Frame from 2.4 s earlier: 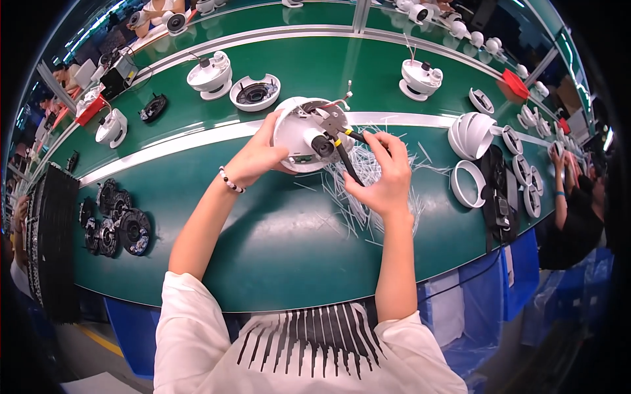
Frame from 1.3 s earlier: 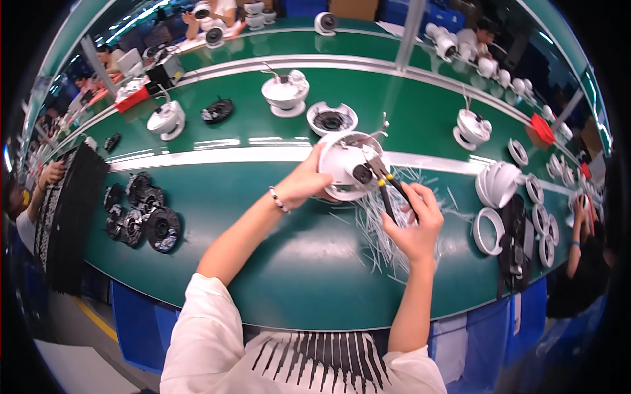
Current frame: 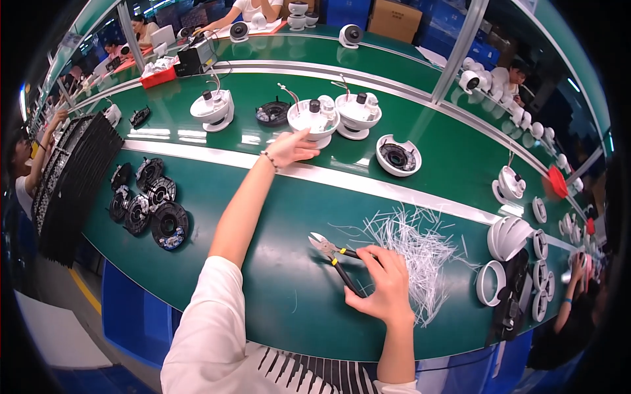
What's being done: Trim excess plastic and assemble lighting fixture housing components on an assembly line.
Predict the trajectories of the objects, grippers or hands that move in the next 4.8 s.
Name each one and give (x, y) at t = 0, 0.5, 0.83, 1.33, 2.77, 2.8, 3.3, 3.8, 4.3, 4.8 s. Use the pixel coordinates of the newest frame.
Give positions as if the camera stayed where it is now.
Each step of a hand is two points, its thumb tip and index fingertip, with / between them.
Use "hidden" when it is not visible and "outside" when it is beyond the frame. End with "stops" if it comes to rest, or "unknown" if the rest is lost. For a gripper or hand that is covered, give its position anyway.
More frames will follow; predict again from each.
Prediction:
black and yellow cutting pliers: (337, 256) (315, 270) (319, 266) (324, 273) (431, 225) (427, 223) (415, 215) (414, 216) (410, 216) (412, 222)
white dome housing with wires: (357, 113) (357, 113) (357, 113) (357, 113) (410, 182) (405, 185) (406, 210) (403, 205) (402, 210) (395, 203)
black round plate with circuit board: (273, 113) (282, 115) (262, 127) (238, 189) stops
left hand: (304, 125)/(309, 136) (269, 113)/(261, 115) (247, 120)/(246, 118) (221, 169)/(231, 152) (365, 192)/(371, 147) (360, 196)/(367, 150) (359, 217)/(371, 166) (356, 212)/(370, 163) (358, 213)/(374, 168) (356, 208)/(362, 170)
right hand: (352, 285)/(361, 255) (337, 295)/(339, 263) (340, 294)/(344, 261) (349, 299)/(352, 267) (420, 260)/(455, 233) (418, 257)/(451, 231) (408, 247)/(435, 224) (409, 248)/(433, 223) (406, 249)/(428, 224) (400, 258)/(422, 224)

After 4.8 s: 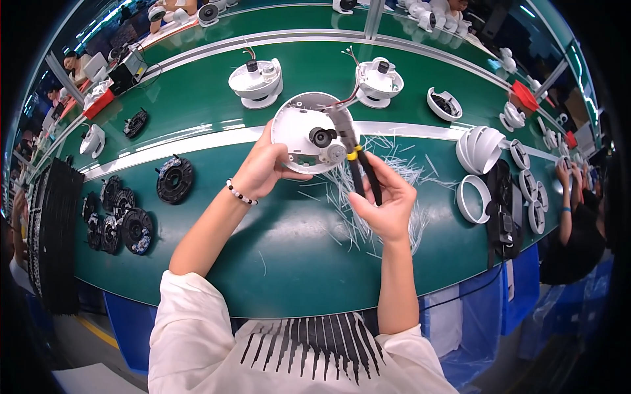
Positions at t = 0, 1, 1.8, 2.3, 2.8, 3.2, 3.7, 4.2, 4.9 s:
black and yellow cutting pliers: (355, 154) (432, 152) (406, 139) (383, 142) (384, 140) (385, 142) (383, 139) (429, 174) (392, 191)
white dome housing with wires: (311, 133) (204, 87) (344, 78) stops
white dome housing with wires: (256, 83) (256, 83) (326, 87) (345, 120) (346, 119) (349, 120) (343, 115) (371, 75) (390, 84)
left hand: (288, 156)/(290, 116) (202, 88)/(204, 84) (315, 112)/(310, 82) (322, 144)/(326, 100) (326, 146)/(327, 100) (327, 146)/(331, 99) (323, 140)/(325, 96) (359, 95)/(362, 85) (271, 95)/(271, 92)
right hand: (352, 198)/(369, 154) (457, 178)/(417, 147) (387, 174)/(422, 138) (375, 175)/(400, 141) (376, 175)/(403, 142) (376, 175)/(403, 142) (371, 176)/(397, 140) (392, 198)/(436, 164) (368, 223)/(407, 184)

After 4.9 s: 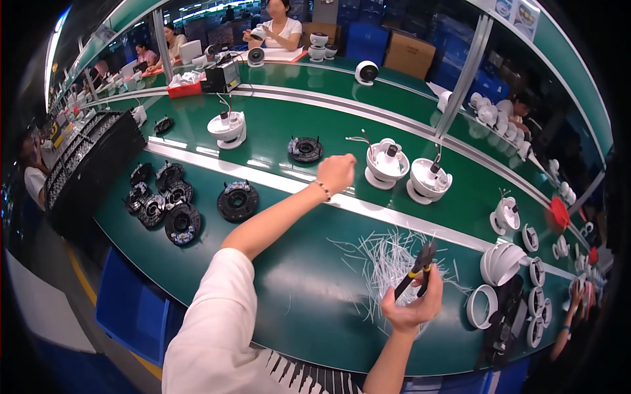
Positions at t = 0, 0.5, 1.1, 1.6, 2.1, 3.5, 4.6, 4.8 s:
black and yellow cutting pliers: (420, 268) (377, 254) (250, 330) (342, 263) (283, 272) (307, 265) (353, 254) (360, 249)
white dome housing with wires: (228, 129) (228, 129) (228, 129) (228, 129) (228, 129) (228, 129) (320, 146) (327, 146)
black round plate with circuit board: (305, 149) (318, 152) (315, 179) (294, 185) (297, 187) (199, 236) (206, 228) (206, 228)
left hand: (349, 164)/(350, 162) (319, 163)/(314, 160) (316, 197)/(309, 186) (303, 202)/(297, 192) (304, 209)/(305, 194) (214, 254)/(207, 217) (331, 149)/(334, 151) (329, 159)/(334, 154)
right hand: (394, 287)/(432, 265) (368, 275)/(391, 251) (267, 346)/(248, 330) (350, 284)/(331, 271) (298, 295)/(285, 277) (312, 291)/(302, 270) (350, 280)/(350, 251) (357, 274)/(360, 244)

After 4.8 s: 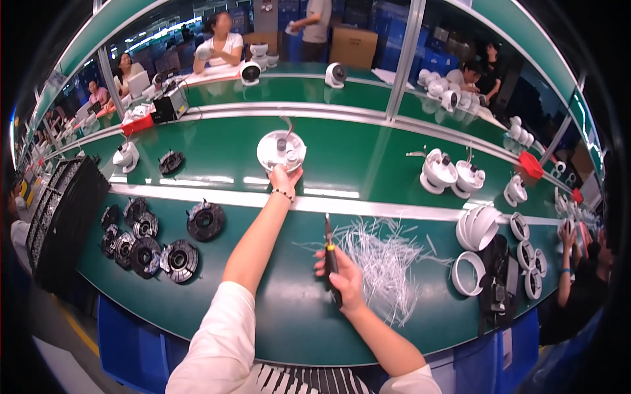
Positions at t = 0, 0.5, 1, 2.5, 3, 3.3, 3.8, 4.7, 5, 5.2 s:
black and yellow cutting pliers: (329, 248) (357, 221) (359, 220) (353, 230) (356, 235) (363, 238) (377, 232) (384, 223) stops
white dome housing with wires: (281, 153) (312, 193) (329, 207) (321, 207) (303, 201) (292, 179) (350, 236) stops
left hand: (284, 165)/(289, 159) (300, 214)/(289, 183) (316, 226)/(304, 186) (312, 228)/(326, 224) (307, 219)/(320, 211) (308, 197)/(320, 190) (330, 177)/(330, 172) outside outside unknown
right hand: (331, 273)/(329, 242) (354, 246)/(372, 218) (359, 245)/(375, 218) (361, 260)/(353, 230) (371, 260)/(349, 237) (382, 266)/(355, 240) (395, 261)/(372, 232) (396, 248)/(377, 227) stops

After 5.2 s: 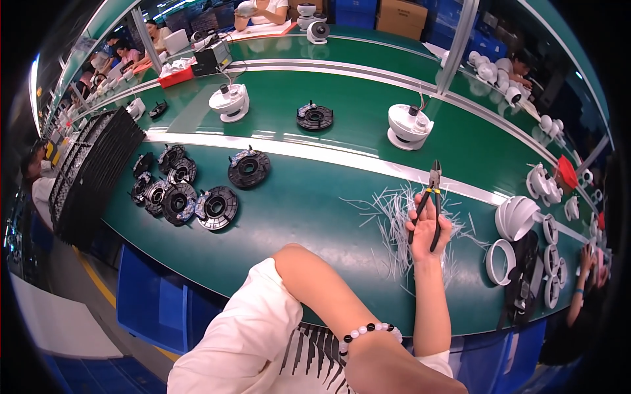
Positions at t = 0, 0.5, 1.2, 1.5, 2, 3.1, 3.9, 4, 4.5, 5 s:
black and yellow cutting pliers: (433, 190) (438, 189) (440, 215) (424, 213) (422, 215) (409, 209) (409, 206) (424, 213) (422, 199) (418, 187)
white dome housing with wires: (230, 101) (230, 101) (230, 101) (230, 101) (230, 101) (230, 101) (230, 101) (230, 101) (362, 101) (435, 140)
black round plate with circuit board: (314, 118) (314, 118) (325, 143) (174, 138) (128, 229) (130, 213) stops
black round plate with circuit board: (179, 203) (179, 203) (179, 203) (179, 203) (179, 203) (178, 228) stops
right hand: (442, 217)/(426, 193) (449, 216)/(430, 191) (449, 242)/(428, 212) (437, 241)/(414, 214) (434, 242)/(411, 214) (426, 237)/(399, 210) (429, 233)/(403, 205) (435, 241)/(412, 211) (434, 226)/(414, 201) (407, 217)/(424, 186)

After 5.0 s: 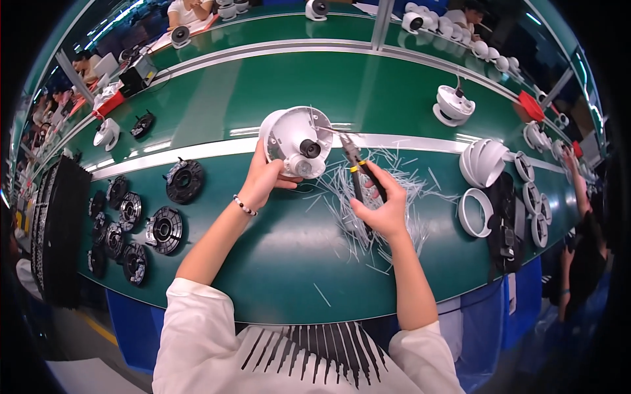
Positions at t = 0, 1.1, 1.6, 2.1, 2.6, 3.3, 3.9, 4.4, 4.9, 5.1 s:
black and yellow cutting pliers: (358, 165) (353, 166) (370, 163) (360, 165) (348, 176) (378, 165) (331, 198) (347, 201) (344, 233) (342, 235)
white dome housing with wires: (297, 142) (325, 144) (345, 126) (295, 81) (307, 89) stops
black round plate with circuit board: (142, 125) (142, 125) (142, 125) (142, 125) (142, 125) (142, 125) (204, 109) (194, 106) (141, 184) (131, 198)
left hand: (282, 166)/(276, 135) (297, 172)/(290, 138) (293, 162)/(288, 136) (276, 101)/(287, 102) (282, 116)/(276, 111) (335, 159)/(340, 155) (221, 108)/(218, 105) (197, 103)/(200, 102) (147, 168)/(147, 168) (141, 167)/(141, 166)
right hand: (352, 203)/(366, 163) (353, 199)/(365, 164) (362, 196)/(382, 159) (355, 201)/(374, 161) (349, 211)/(353, 170) (380, 196)/(375, 166) (339, 231)/(337, 187) (354, 238)/(347, 193) (351, 274)/(344, 222) (351, 275)/(341, 227)

